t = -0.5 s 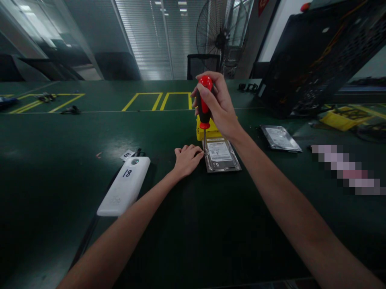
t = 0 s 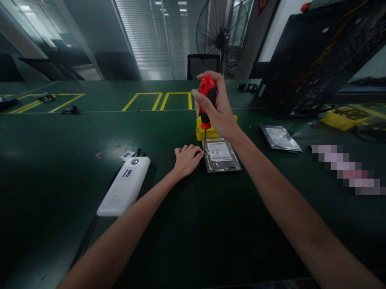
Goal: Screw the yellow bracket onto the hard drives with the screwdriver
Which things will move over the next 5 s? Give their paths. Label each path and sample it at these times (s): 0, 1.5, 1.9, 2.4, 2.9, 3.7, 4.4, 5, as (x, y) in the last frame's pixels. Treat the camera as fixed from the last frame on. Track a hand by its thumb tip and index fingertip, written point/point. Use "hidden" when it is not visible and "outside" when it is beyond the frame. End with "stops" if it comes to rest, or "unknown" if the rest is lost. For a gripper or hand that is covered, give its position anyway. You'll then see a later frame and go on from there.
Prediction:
left hand: (174, 152)/(173, 157) (174, 152)/(173, 157) (174, 153)/(173, 158) (173, 150)/(172, 153) (181, 160)/(175, 152) stops
right hand: (171, 95)/(170, 80) (173, 91)/(175, 81) (177, 88)/(171, 72) (172, 93)/(178, 82) (183, 83)/(173, 78) (180, 83)/(166, 76) (167, 92)/(174, 81) (173, 87)/(166, 76)

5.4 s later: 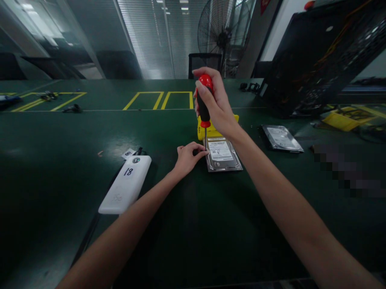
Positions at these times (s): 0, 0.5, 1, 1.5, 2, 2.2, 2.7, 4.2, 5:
red and black screwdriver: (205, 114) (206, 114) (206, 114) (207, 115) (204, 116) (206, 115) (205, 117) (207, 115) (211, 121)
left hand: (179, 153)/(176, 153) (179, 153)/(176, 153) (178, 153)/(176, 153) (178, 154)/(177, 153) (179, 154)/(177, 153) (180, 155)/(177, 152) (181, 156)/(178, 153) (178, 153)/(177, 153) (181, 167)/(179, 166)
right hand: (172, 86)/(166, 76) (169, 92)/(170, 79) (167, 93)/(168, 78) (174, 87)/(168, 75) (162, 96)/(167, 82) (174, 83)/(167, 77) (167, 90)/(168, 87) (167, 90)/(168, 82) (173, 92)/(170, 85)

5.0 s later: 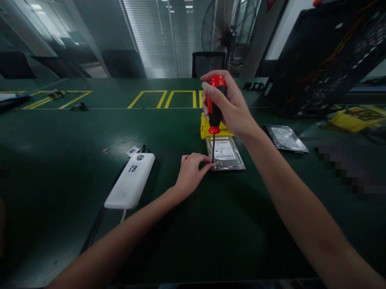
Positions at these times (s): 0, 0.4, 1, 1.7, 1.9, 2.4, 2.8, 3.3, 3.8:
red and black screwdriver: (215, 120) (216, 124) (216, 125) (214, 125) (223, 117) (227, 121) (225, 120) (225, 123) (263, 162)
right hand: (177, 89)/(175, 83) (178, 96)/(176, 89) (180, 97)/(177, 90) (177, 95)/(175, 90) (192, 79)/(190, 76) (188, 86)/(187, 86) (191, 83)/(188, 82) (189, 88)/(188, 89) (207, 140)/(210, 141)

